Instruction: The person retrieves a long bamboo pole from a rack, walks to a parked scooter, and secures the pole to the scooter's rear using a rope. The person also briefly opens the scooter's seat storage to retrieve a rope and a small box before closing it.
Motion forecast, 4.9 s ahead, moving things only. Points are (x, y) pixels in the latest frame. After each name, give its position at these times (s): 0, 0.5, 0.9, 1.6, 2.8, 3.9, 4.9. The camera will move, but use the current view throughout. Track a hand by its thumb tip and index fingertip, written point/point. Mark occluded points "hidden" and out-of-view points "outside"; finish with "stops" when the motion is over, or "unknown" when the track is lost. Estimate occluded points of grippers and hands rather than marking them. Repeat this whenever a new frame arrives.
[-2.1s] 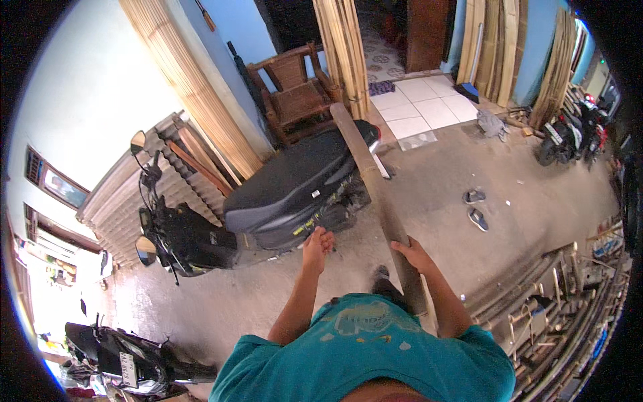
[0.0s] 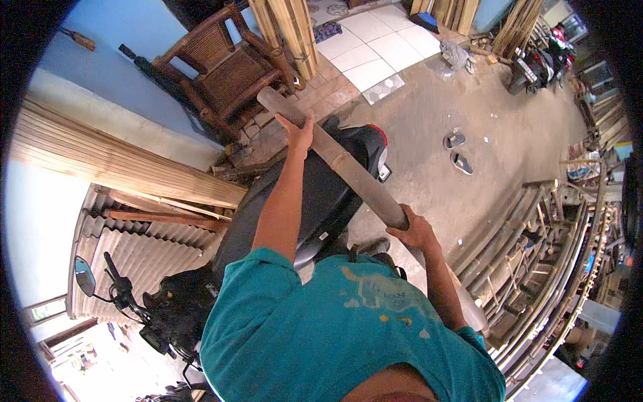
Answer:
thick grey-brown bamboo pole: (372, 193) (359, 178) (357, 175) (364, 185) (469, 209) (549, 185) (582, 155)
left hand: (311, 115)/(274, 116) (318, 112)/(278, 111) (313, 110)/(279, 110) (315, 115)/(284, 118) (473, 188)/(459, 177) (561, 171)/(550, 164) (583, 107)/(580, 109)
right hand: (389, 231)/(402, 205) (383, 228)/(395, 195) (383, 226)/(395, 193) (383, 226)/(393, 195) (459, 257)/(477, 237) (543, 211)/(535, 212) (582, 171)/(576, 172)

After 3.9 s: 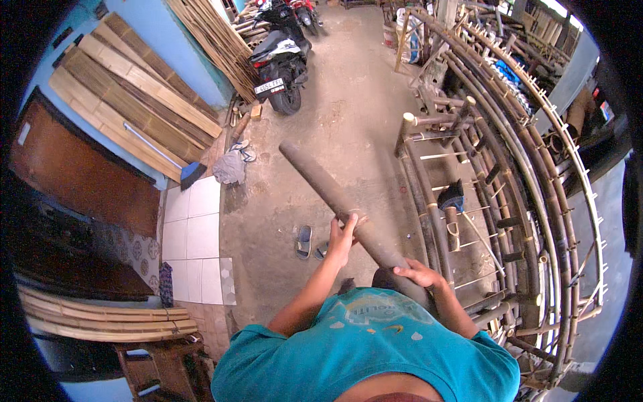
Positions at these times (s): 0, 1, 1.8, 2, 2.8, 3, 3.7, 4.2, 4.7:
thick grey-brown bamboo pole: (370, 237) (380, 70) (367, 20) (361, 12) outside outside outside outside (263, 5)
left hand: (354, 216)/(343, 215) (321, 32)/(323, 36) (355, 13)/(354, 23) (355, 8)/(356, 16) outside outside (287, 9)/(287, 12) (284, 18)/(286, 21) (279, 19)/(281, 20)
right hand: (396, 272)/(398, 265) (400, 84)/(400, 93) (376, 25)/(381, 28) (367, 12)/(370, 17) outside outside outside outside (273, 3)/(270, 2)

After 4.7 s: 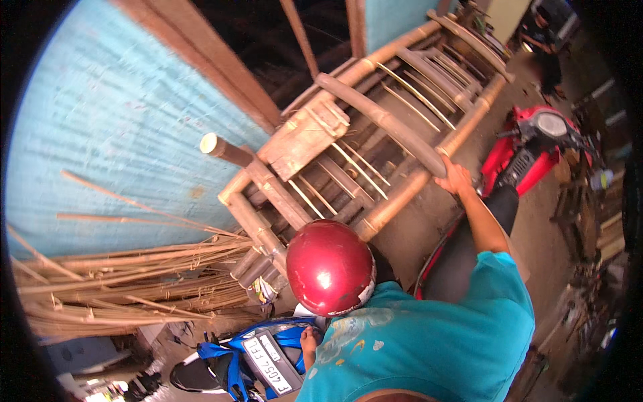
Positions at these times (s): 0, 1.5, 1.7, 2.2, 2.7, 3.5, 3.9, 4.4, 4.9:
thick grey-brown bamboo pole: (410, 141) (409, 146) (410, 147) (409, 147) (401, 144) (408, 144) (222, 229) outside outside
left hand: (308, 326)/(311, 327) (304, 331)/(306, 332) (306, 332)/(307, 333) (308, 332)/(308, 332) (314, 330)/(317, 331) (338, 349)/(341, 349) (334, 367)/(338, 363) (363, 375)/(365, 370) (397, 384)/(399, 378)
right hand: (437, 179)/(442, 153) (443, 181)/(438, 169) (445, 183)/(442, 170) (448, 184)/(445, 174) (445, 184)/(449, 176) (487, 202)/(485, 176) (456, 283)/(444, 256) outside/(242, 398) outside

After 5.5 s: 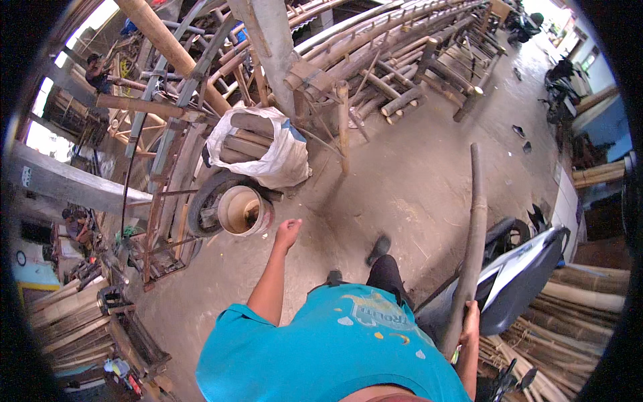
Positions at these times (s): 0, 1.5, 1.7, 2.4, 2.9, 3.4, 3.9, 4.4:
thick grey-brown bamboo pole: (472, 261) (437, 111) (438, 103) (430, 97) (433, 98) (442, 105) (454, 122) (478, 136)
left hand: (299, 222)/(295, 223) (381, 45)/(371, 43) (377, 46)/(369, 45) (378, 50)/(372, 50) (375, 53)/(371, 53) (373, 54)/(368, 53) (368, 54)/(364, 50) (359, 63)/(339, 60)
right hand: (472, 301)/(463, 302) (455, 115)/(462, 118) (451, 105)/(457, 106) (437, 96)/(442, 98) (440, 98)/(448, 104) (448, 106)/(456, 115) (460, 127)/(466, 138) (481, 138)/(484, 151)

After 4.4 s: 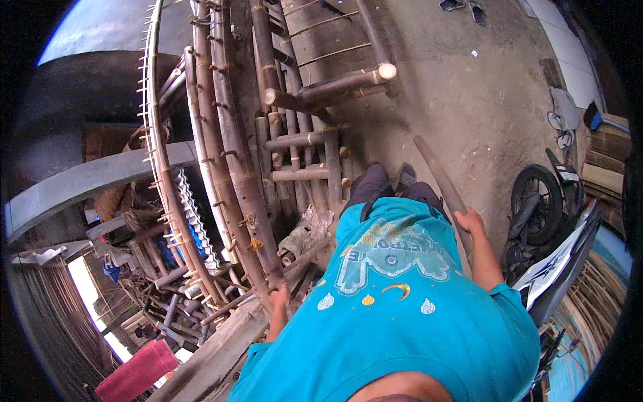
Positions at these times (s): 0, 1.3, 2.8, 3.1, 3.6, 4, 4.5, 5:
thick grey-brown bamboo pole: (450, 196) (476, 45) outside outside outside outside outside outside
left hand: (289, 285)/(277, 292) (368, 9)/(359, 15) outside outside outside outside outside outside
right hand: (456, 213)/(469, 206) (499, 52)/(506, 56) outside unknown

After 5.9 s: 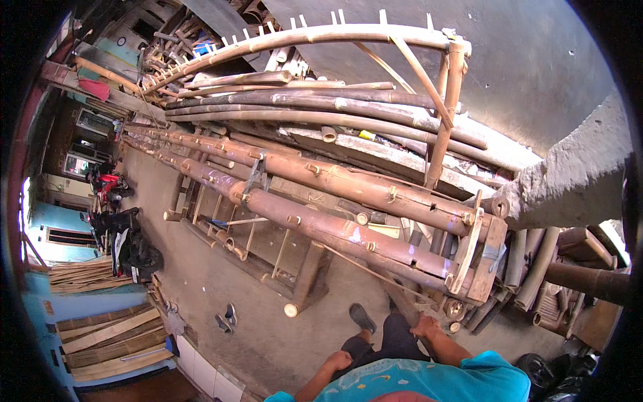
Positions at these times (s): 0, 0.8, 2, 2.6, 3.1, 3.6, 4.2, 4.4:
thick grey-brown bamboo pole: (406, 307) (379, 295) (367, 256) stops
long reddish-brown bamboo pole: hidden hidden (339, 215) (314, 186) (310, 193) (349, 218) (356, 211) (360, 211)
left hand: (350, 362)/(350, 361) (338, 323)/(334, 320) (332, 231)/(318, 222) stops
right hand: (410, 331)/(423, 314) (404, 320)/(418, 301) (408, 271)/(412, 267) (385, 184)/(392, 178) (391, 190)/(394, 188) (425, 224)/(427, 221) (421, 221)/(428, 214) (399, 251)/(405, 242)

